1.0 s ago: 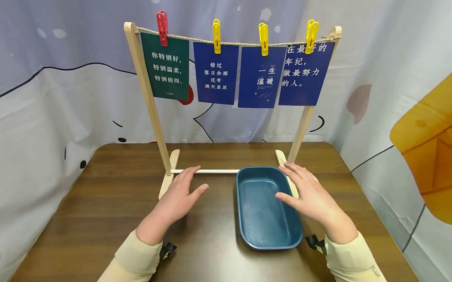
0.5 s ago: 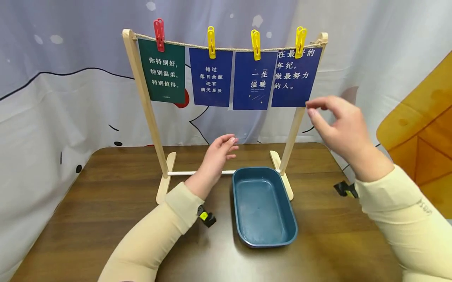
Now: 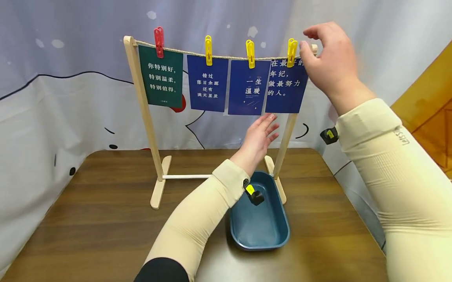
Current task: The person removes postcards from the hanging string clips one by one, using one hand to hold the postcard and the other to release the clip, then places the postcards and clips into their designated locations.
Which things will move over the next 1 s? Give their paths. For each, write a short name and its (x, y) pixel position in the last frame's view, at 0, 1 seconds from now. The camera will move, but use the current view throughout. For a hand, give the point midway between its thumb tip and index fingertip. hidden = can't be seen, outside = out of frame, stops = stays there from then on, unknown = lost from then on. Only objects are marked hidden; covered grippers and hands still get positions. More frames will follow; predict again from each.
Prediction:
right hand: (300, 39) (288, 45)

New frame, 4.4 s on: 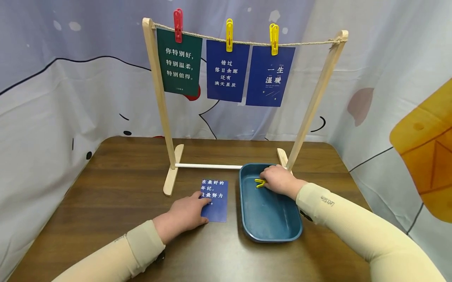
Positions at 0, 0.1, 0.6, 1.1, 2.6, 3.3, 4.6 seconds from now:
blue postcard with large text 在最好的年纪: (214, 201) (214, 201) (215, 202) (217, 213) stops
blue postcard reading 一生温暖: (269, 77) (269, 77) (269, 77) (269, 77) (267, 77) (268, 85) (216, 180)
yellow clothespin: (274, 39) (274, 39) (274, 39) (274, 39) (274, 39) (278, 35) (260, 169)
left hand: (208, 209) (208, 209) (210, 200) (220, 147) (252, 107) (253, 114) (203, 198)
right hand: (260, 182) (260, 181) (260, 177) (271, 141) (272, 23) (273, 25) (252, 169)

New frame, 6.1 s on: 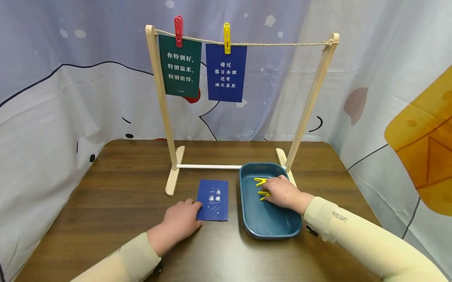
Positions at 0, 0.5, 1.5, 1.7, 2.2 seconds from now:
left hand: (200, 213) (205, 214) (209, 111) (212, 104) (215, 97)
right hand: (260, 195) (258, 194) (250, 61) (240, 37) (225, 26)

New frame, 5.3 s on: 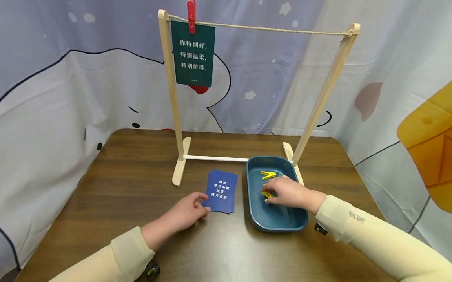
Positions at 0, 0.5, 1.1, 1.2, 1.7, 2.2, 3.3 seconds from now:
yellow clothespin: (268, 194) (272, 201) stops
left hand: (208, 202) (215, 205) (218, 204) (219, 204) (219, 199) (207, 153) (191, 88)
right hand: (261, 197) (266, 200) (266, 200) (266, 200) (268, 192) (268, 128) (187, 2)

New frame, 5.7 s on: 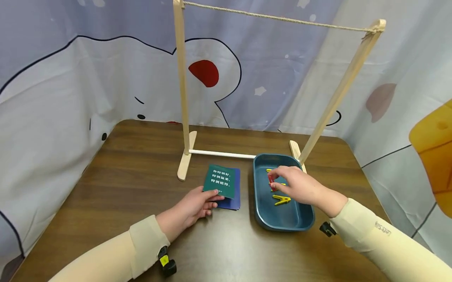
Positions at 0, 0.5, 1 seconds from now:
red clothespin: (272, 181) (279, 194) (280, 209)
left hand: (215, 188) (210, 205) (207, 197)
right hand: (266, 181) (274, 195) (274, 211)

